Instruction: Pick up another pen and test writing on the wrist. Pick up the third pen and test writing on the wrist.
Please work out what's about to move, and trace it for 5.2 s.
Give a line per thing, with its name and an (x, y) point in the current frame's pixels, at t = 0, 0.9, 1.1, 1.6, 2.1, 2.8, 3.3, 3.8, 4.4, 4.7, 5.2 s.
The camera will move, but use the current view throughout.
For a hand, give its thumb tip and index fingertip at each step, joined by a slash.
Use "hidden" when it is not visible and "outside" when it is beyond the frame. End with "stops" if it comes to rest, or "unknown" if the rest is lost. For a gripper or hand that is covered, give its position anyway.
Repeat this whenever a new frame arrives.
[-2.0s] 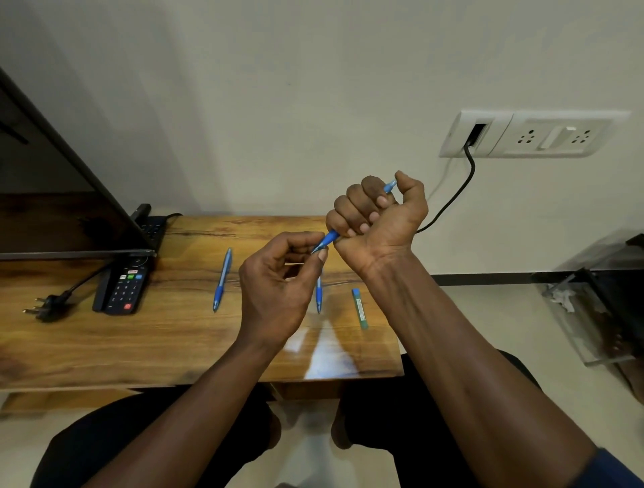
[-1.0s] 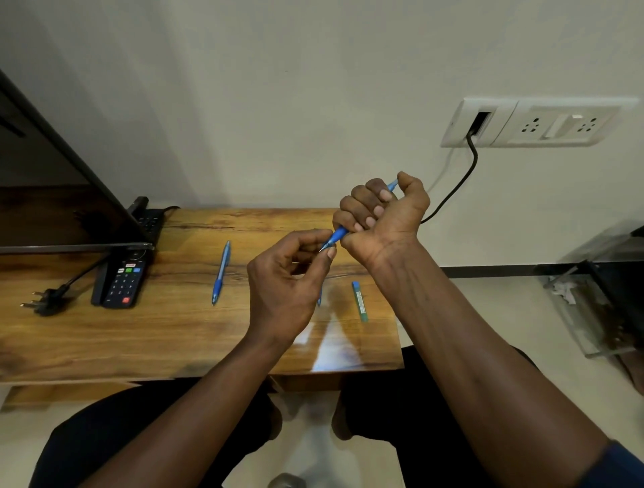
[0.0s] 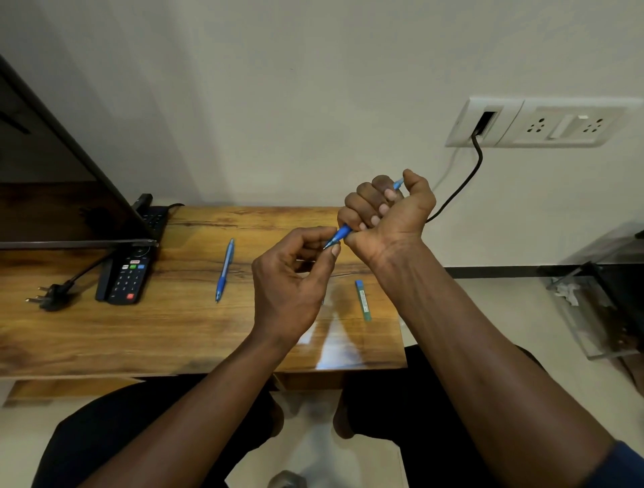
blue mechanical pencil: (363, 214) (358, 217) (357, 217) (355, 218) (360, 213) (282, 192) (219, 232) (225, 274) (248, 264) (250, 262) hidden
blue mechanical pencil: (314, 285) (314, 285) (314, 285) (314, 285) (314, 285) (314, 285) (314, 285) (314, 285) (314, 285) (314, 285) (312, 272)
left hand: (333, 247)/(331, 228) (331, 250)/(330, 232) (330, 250)/(328, 232) (327, 250)/(326, 231) (321, 249)/(330, 230) (249, 212)/(246, 197) (205, 223)/(212, 225) (225, 267)/(223, 257) (247, 259)/(244, 258) (249, 258)/(245, 259) (299, 257)/(284, 235)
right hand: (397, 176)/(389, 199) (389, 182)/(384, 200) (391, 181)/(382, 200) (387, 180)/(382, 202) (390, 178)/(385, 198) (334, 179)/(298, 180) (269, 252)/(252, 267) (264, 323)/(268, 292) (275, 327)/(276, 288) (276, 329)/(276, 287) (305, 267)/(319, 259)

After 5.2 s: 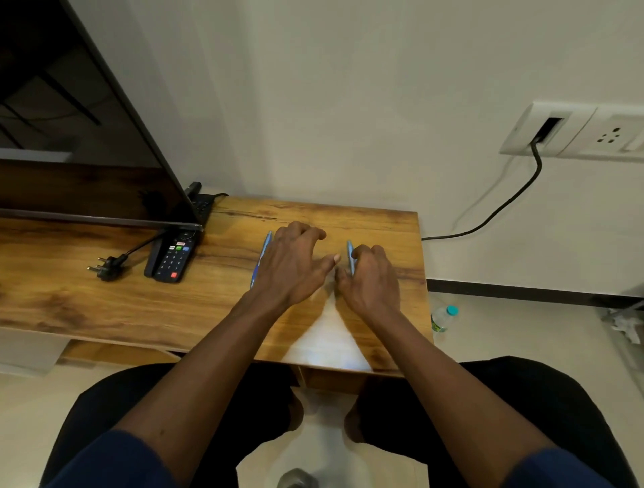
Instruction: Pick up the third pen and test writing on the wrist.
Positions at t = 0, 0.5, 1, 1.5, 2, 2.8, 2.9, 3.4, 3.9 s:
blue mechanical pencil: (351, 266) (337, 253) (360, 235) (380, 201) (389, 199) (384, 202) (385, 205) (382, 226) (372, 235)
small translucent blue pencil end cap: (349, 244) (327, 235) (336, 230) (345, 211) (346, 211) (337, 208) (331, 218) (322, 249) (314, 273)
left hand: (335, 254)/(322, 231) (319, 237)/(303, 213) (331, 231)/(334, 224) (339, 212)/(343, 209) (340, 209)/(344, 210) (330, 200)/(332, 207) (326, 212)/(327, 217) (318, 270)/(313, 267) (316, 241)/(312, 247)
right hand: (339, 265)/(354, 258) (346, 260)/(349, 247) (358, 250)/(352, 234) (357, 222)/(352, 211) (358, 222)/(351, 211) (355, 219)/(348, 208) (360, 218)/(352, 208) (358, 227)/(352, 221) (355, 238)/(347, 229)

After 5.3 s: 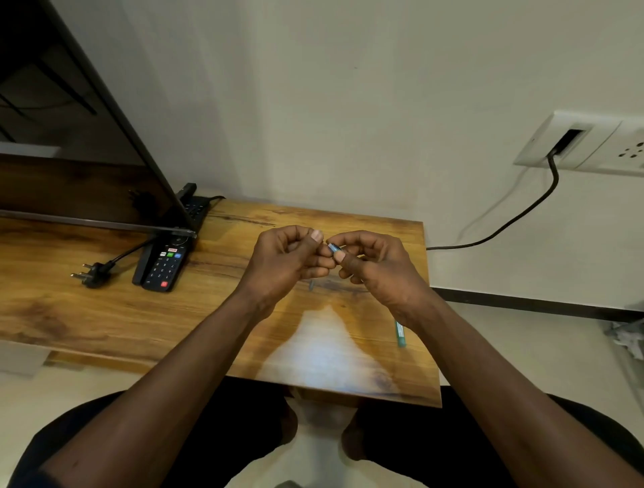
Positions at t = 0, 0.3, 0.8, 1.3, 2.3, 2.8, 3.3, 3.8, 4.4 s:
blue mechanical pencil: (350, 264) (371, 280) (360, 292) (356, 295) (328, 315) (338, 326) stops
teal pencil lead case: (399, 330) (399, 330) (399, 330) (399, 330) (399, 330) (399, 330) (400, 323) (394, 287) (396, 269)
small blue lead case cap: hidden hidden hidden hidden (395, 304) (395, 304) (397, 304) (393, 285) (386, 256)
left hand: (317, 233)/(325, 245) (315, 249)/(317, 253) (307, 299)/(310, 297) (309, 311)/(309, 297) (308, 322)/(310, 296) (308, 319)/(305, 289) (370, 296)/(363, 280) (384, 275)/(384, 268) (377, 248)/(382, 253)
right hand: (335, 252)/(330, 245) (349, 255)/(346, 247) (350, 261)/(350, 251) (352, 259)/(355, 254) (327, 283)/(333, 271) (398, 277)/(399, 268) (388, 308)/(404, 311) (386, 282)/(393, 292) (388, 266)/(390, 260)

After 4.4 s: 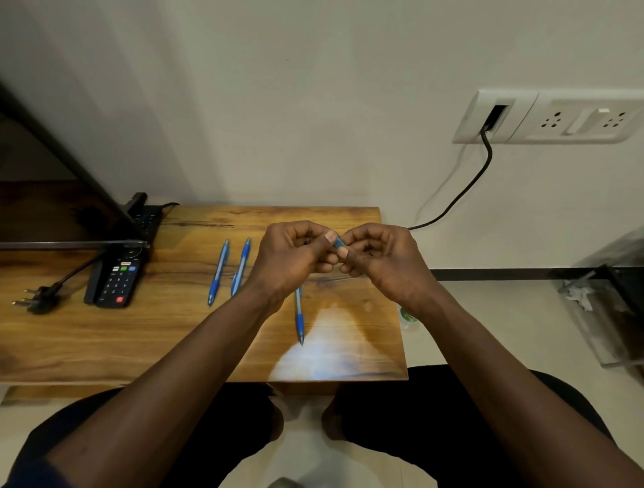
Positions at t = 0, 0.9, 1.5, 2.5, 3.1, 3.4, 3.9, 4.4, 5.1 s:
teal pencil lead case: (347, 254) (371, 258) (378, 260) (361, 247) (341, 211) (340, 214) (339, 228) (325, 237) (321, 243)
small blue lead case cap: (338, 242) (342, 277) (344, 296) stops
left hand: (329, 236)/(334, 240) (332, 258)/(331, 252) (344, 300)/(349, 292) (332, 243)/(340, 245) (321, 231)/(332, 228) (307, 251)/(328, 232) (304, 258)/(320, 242) (296, 245)/(305, 247) (290, 261)/(305, 247)
right hand: (341, 252)/(343, 246) (362, 245)/(365, 243) (368, 248)/(372, 245) (342, 244)/(344, 242) (335, 212)/(335, 216) (332, 216)/(332, 221) (326, 229)/(328, 234) (315, 238)/(314, 241) (314, 242)/(313, 243)

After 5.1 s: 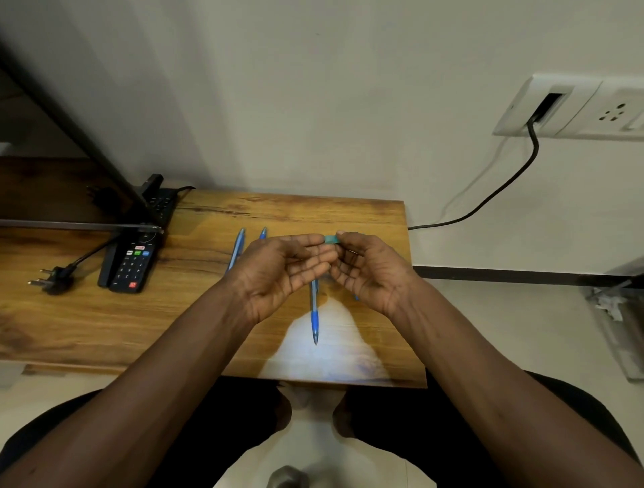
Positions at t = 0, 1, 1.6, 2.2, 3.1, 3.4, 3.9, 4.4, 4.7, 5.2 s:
teal pencil lead case: (342, 239) (371, 243) (383, 289) (380, 289) (373, 295) stops
left hand: (309, 257)/(325, 243) (310, 261)/(328, 243) (324, 256)/(340, 233) (329, 262)/(344, 234) (318, 257)/(330, 206) (316, 257)/(329, 208) (309, 249)/(313, 226) (286, 233)/(287, 231) (274, 226)/(277, 229) (267, 212)/(269, 216)
right hand: (335, 237)/(334, 239) (360, 242)/(358, 246) (370, 291)/(386, 269) (374, 290)/(389, 264) (333, 256)/(331, 269) (329, 258)/(330, 269) (325, 236)/(317, 250) (306, 236)/(304, 260) (300, 285)/(318, 290) (302, 293)/(312, 259)

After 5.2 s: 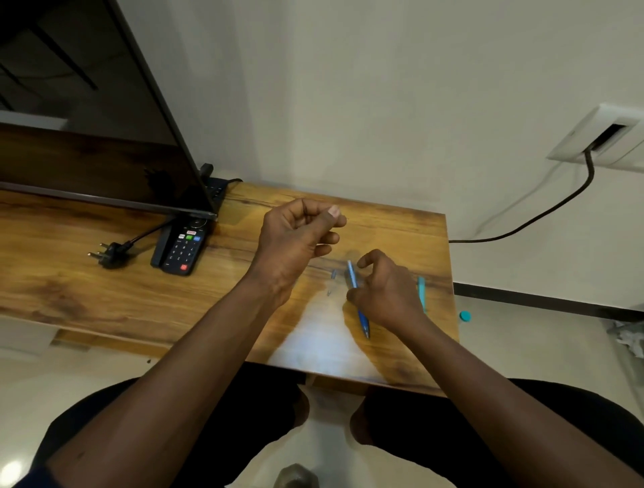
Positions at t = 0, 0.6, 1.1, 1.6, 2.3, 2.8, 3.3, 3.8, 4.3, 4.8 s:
blue mechanical pencil: (358, 299) (375, 239) (382, 238) (381, 240) (376, 239) (374, 234) (367, 227) (365, 243) (361, 300) (357, 306)
small blue lead case cap: (401, 302) (401, 302) (401, 302) (401, 302) (401, 302) (401, 302) (401, 302) (401, 302) (405, 296) (409, 289)
left hand: (335, 210)/(336, 215) (347, 195)/(351, 200) (354, 201)/(356, 204) (360, 208)/(360, 209) (360, 215)/(369, 207) (371, 223)/(375, 205) (365, 214)/(364, 203) (367, 226)/(364, 217) (373, 273)/(366, 264) (368, 282)/(362, 268)
right hand: (348, 292)/(359, 261) (369, 240)/(364, 213) (376, 241)/(373, 219) (377, 242)/(371, 220) (369, 244)/(367, 221) (372, 231)/(372, 214) (403, 235)/(405, 220) (389, 282)/(387, 269) (401, 288)/(400, 276) (395, 292)/(397, 282)

